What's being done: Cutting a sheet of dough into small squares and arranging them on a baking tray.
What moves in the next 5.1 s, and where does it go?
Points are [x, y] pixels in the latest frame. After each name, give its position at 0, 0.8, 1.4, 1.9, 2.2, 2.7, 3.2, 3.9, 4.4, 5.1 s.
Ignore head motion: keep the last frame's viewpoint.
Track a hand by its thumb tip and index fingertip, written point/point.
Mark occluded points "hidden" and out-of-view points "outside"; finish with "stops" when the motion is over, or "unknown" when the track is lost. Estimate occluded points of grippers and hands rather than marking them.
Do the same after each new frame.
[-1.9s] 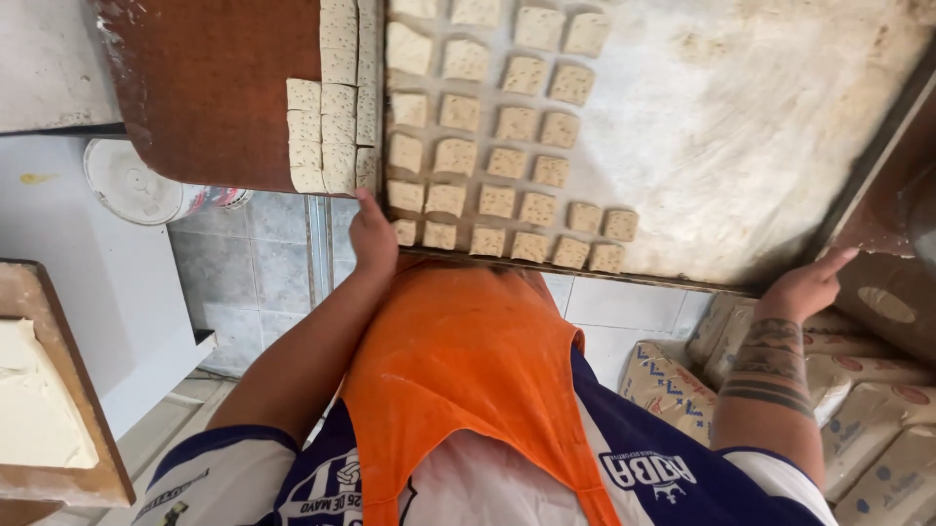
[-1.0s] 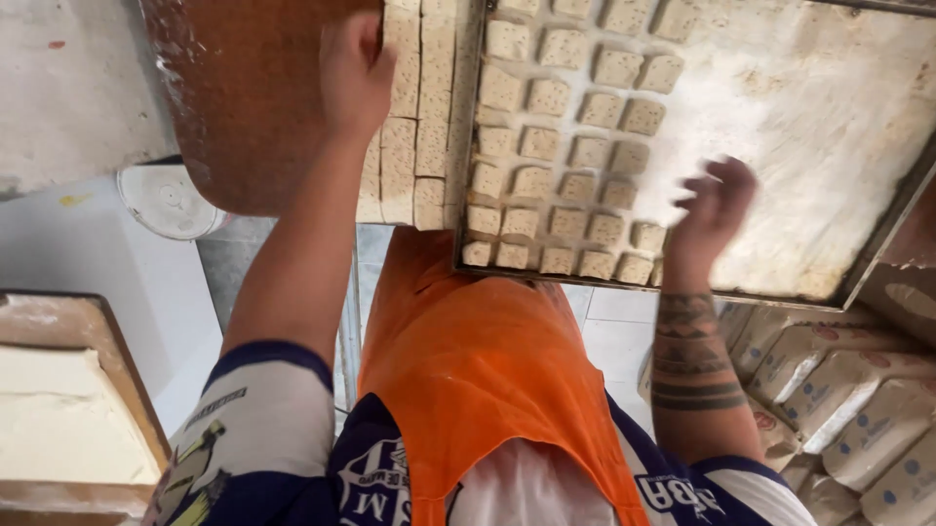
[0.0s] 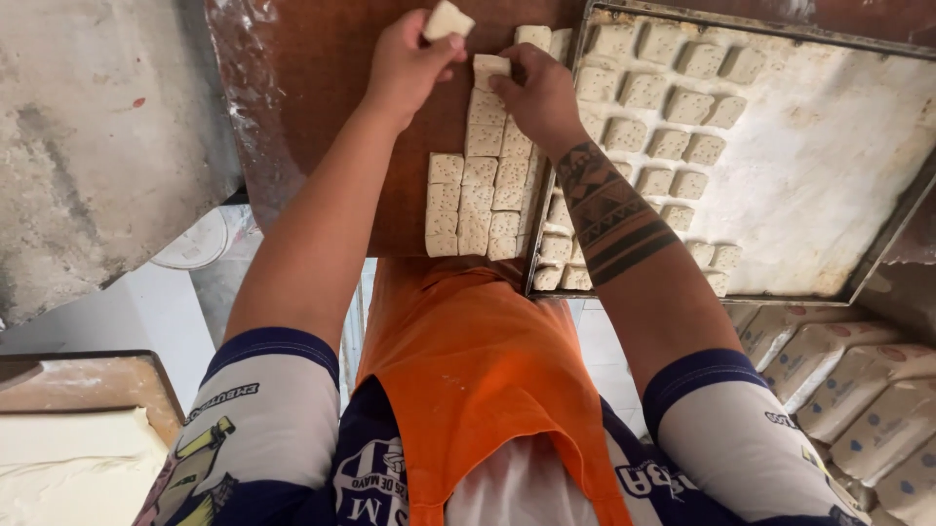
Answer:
dough square: [448, 22] [471, 164] [486, 144] [594, 154] [729, 220] [713, 215] [729, 184] stops
dough square: [491, 72] [493, 81] [645, 210] [794, 222] [750, 225] [742, 222] [755, 188] stops
dough square: [446, 168] [466, 159] [482, 153] [592, 166] [728, 228] [713, 224] [719, 219] [710, 221] stops
dough square: [487, 107] [496, 94] [643, 221] [797, 236] [750, 234] [745, 231] [749, 225] [745, 229] [736, 225] [745, 222]
left hand: [465, 47]/[461, 29] [472, 174]/[478, 155] [480, 157]/[484, 136] [599, 172]/[597, 142] [735, 230]/[737, 212] [712, 227]/[719, 215] [722, 191]/[741, 172] [691, 229]/[716, 216] [693, 240]/[717, 222] [566, 265]/[573, 249]
right hand: [493, 79]/[499, 65] [500, 98]/[504, 75] [638, 226]/[650, 208] [795, 240]/[810, 214] [767, 234]/[756, 212] [757, 229]/[760, 212] [772, 191]/[781, 169] [753, 238]/[756, 216] [742, 227]/[749, 214] [757, 218]/[776, 209]

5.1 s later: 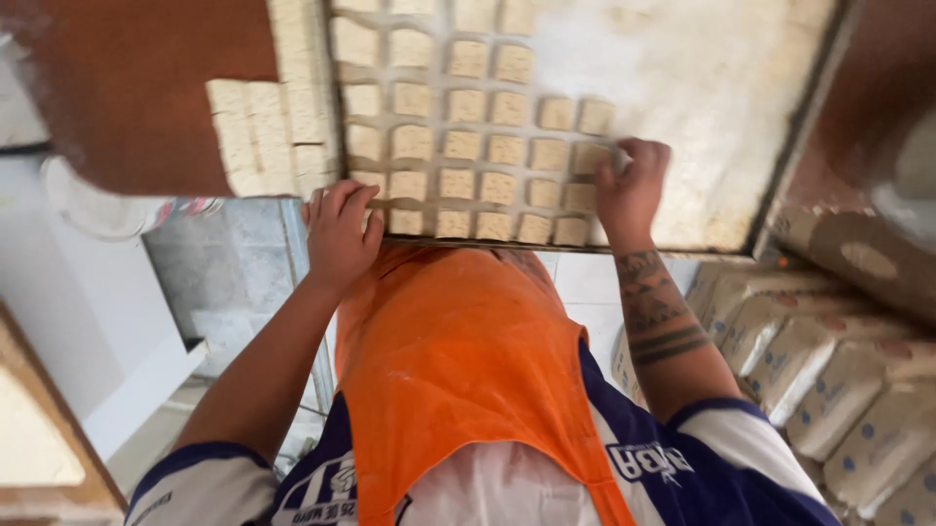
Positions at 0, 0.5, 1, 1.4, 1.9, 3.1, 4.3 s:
dough square: [227, 96] [215, 98] [202, 100] [237, 127] [201, 108] [557, 67] [569, 22]
dough square: [263, 98] [263, 98] [262, 104] [270, 130] [266, 117] [604, 69] [613, 21]
dough square: hidden hidden [221, 143] [240, 145] [205, 119] [554, 81] [560, 69]
dough square: hidden hidden [259, 141] [267, 147] [264, 126] [593, 81] [602, 69]
left hand: [373, 206]/[374, 187] [230, 115]/[233, 72] [214, 116]/[213, 92] [240, 146]/[242, 120] [215, 129]/[216, 92] [554, 81]/[559, 64] [473, 59]/[476, 32]
right hand: [602, 157]/[618, 143] [283, 128]/[264, 90] [263, 119]/[269, 111] [276, 148]/[281, 117] [265, 132]/[268, 104] [604, 81]/[600, 55] [605, 64]/[603, 44]

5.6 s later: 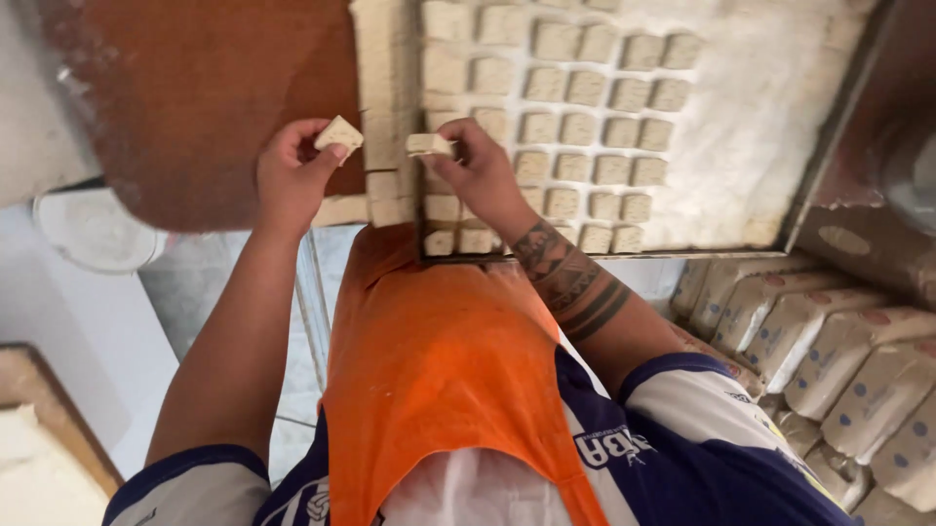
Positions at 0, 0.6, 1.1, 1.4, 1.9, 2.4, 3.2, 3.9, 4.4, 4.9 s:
dough square: [338, 139] [657, 9] [659, 0] stops
dough square: [429, 145] [688, 17] [702, 4] stops
dough square: [325, 212] [325, 212] [325, 212] [327, 212] [330, 211] [345, 208] [669, 232] [679, 232] stops
dough square: [352, 209] [352, 209] [352, 209] [352, 209] [349, 210] [482, 232] [709, 233] stops
left hand: [347, 149]/[332, 129] [638, 7]/[624, 15] unknown
right hand: [436, 160]/[447, 137] [701, 17]/[711, 25] [721, 32]/[734, 9] [552, 185]/[549, 172] [362, 217]/[358, 191] [485, 244]/[485, 214] [706, 233]/[703, 220] [717, 218]/[721, 212] [618, 255]/[615, 249] [594, 290]/[593, 283]

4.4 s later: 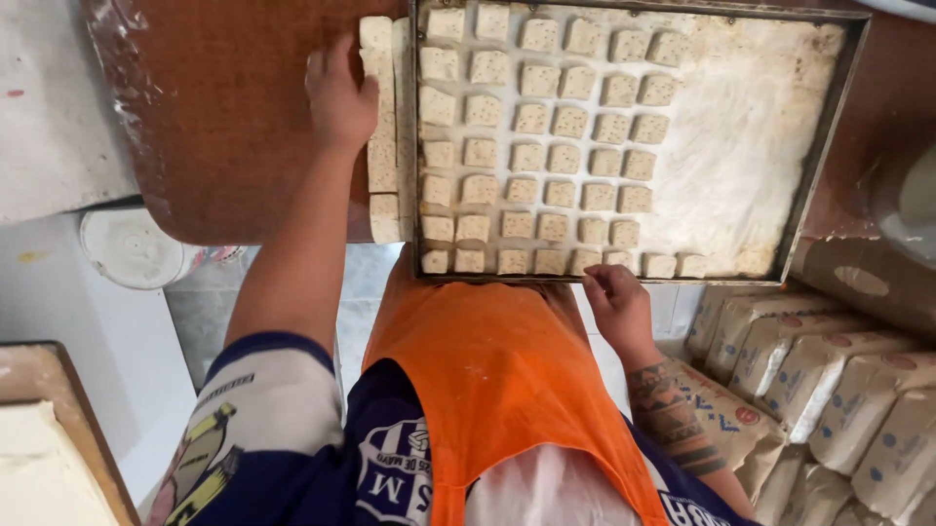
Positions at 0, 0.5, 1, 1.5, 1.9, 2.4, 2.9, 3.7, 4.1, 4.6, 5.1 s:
dough square: [377, 66] [377, 66] [377, 66] [369, 61] [362, 49] [438, 139] [619, 279] [717, 259] stops
dough square: [376, 34] [387, 39] [377, 42] [359, 29] [341, 18] [436, 120] [582, 296] [610, 298] [676, 299] [767, 265] [757, 261]
left hand: [369, 80]/[349, 40] [373, 77]/[372, 39] [378, 61]/[365, 32] [371, 46]/[360, 22] [354, 29]/[341, 13] [437, 148]/[439, 102] [593, 307]/[599, 268] [624, 300]/[619, 275] [681, 299]/[696, 280] [684, 291]/[671, 262] [587, 287]/[577, 268]
right hand: [590, 280]/[589, 275] [567, 313]/[567, 307] [566, 306]/[565, 303] [569, 311]/[568, 309] [566, 315]/[565, 313] [554, 295]/[554, 290] [623, 285]/[624, 273] [717, 255]/[716, 250] [694, 292]/[701, 266] [769, 261]/[771, 251] [763, 256]/[776, 242]

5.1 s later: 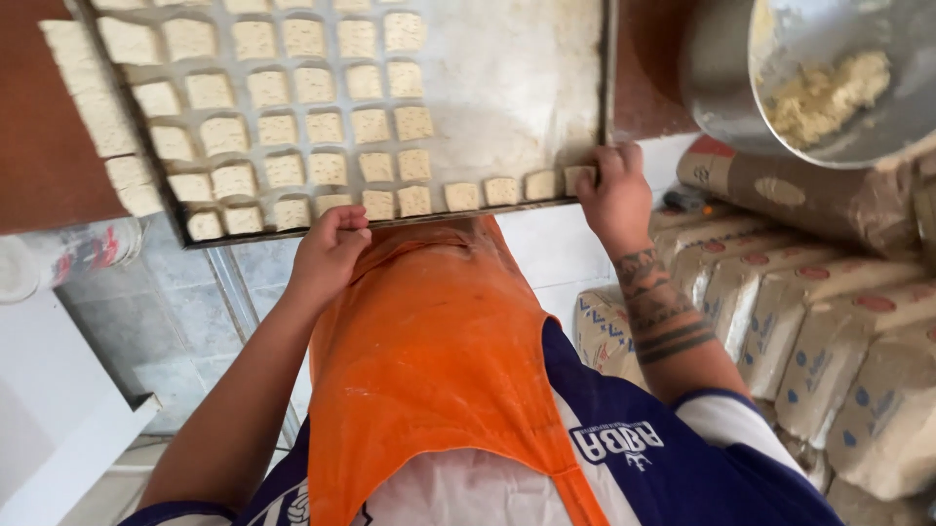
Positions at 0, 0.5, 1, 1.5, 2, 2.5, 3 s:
pair of dough squares: [73, 56] [73, 56] [97, 69] outside [126, 207] [98, 206] [317, 212]
pair of dough squares: [107, 124] [107, 124] [107, 124] [105, 131] [133, 151] [167, 145] [361, 186]
left hand: [366, 234]/[362, 215] [116, 130]/[115, 125] [88, 83]/[87, 56] [0, 111]/outside [125, 220]/[144, 183] [115, 228]/[126, 195] [325, 226]/[329, 201]
right hand: [585, 173]/[592, 154] [341, 173]/[337, 150] [101, 127]/[97, 102] [99, 112]/[85, 95] [132, 137]/[124, 128] [152, 164]/[160, 135] [360, 192]/[365, 164]

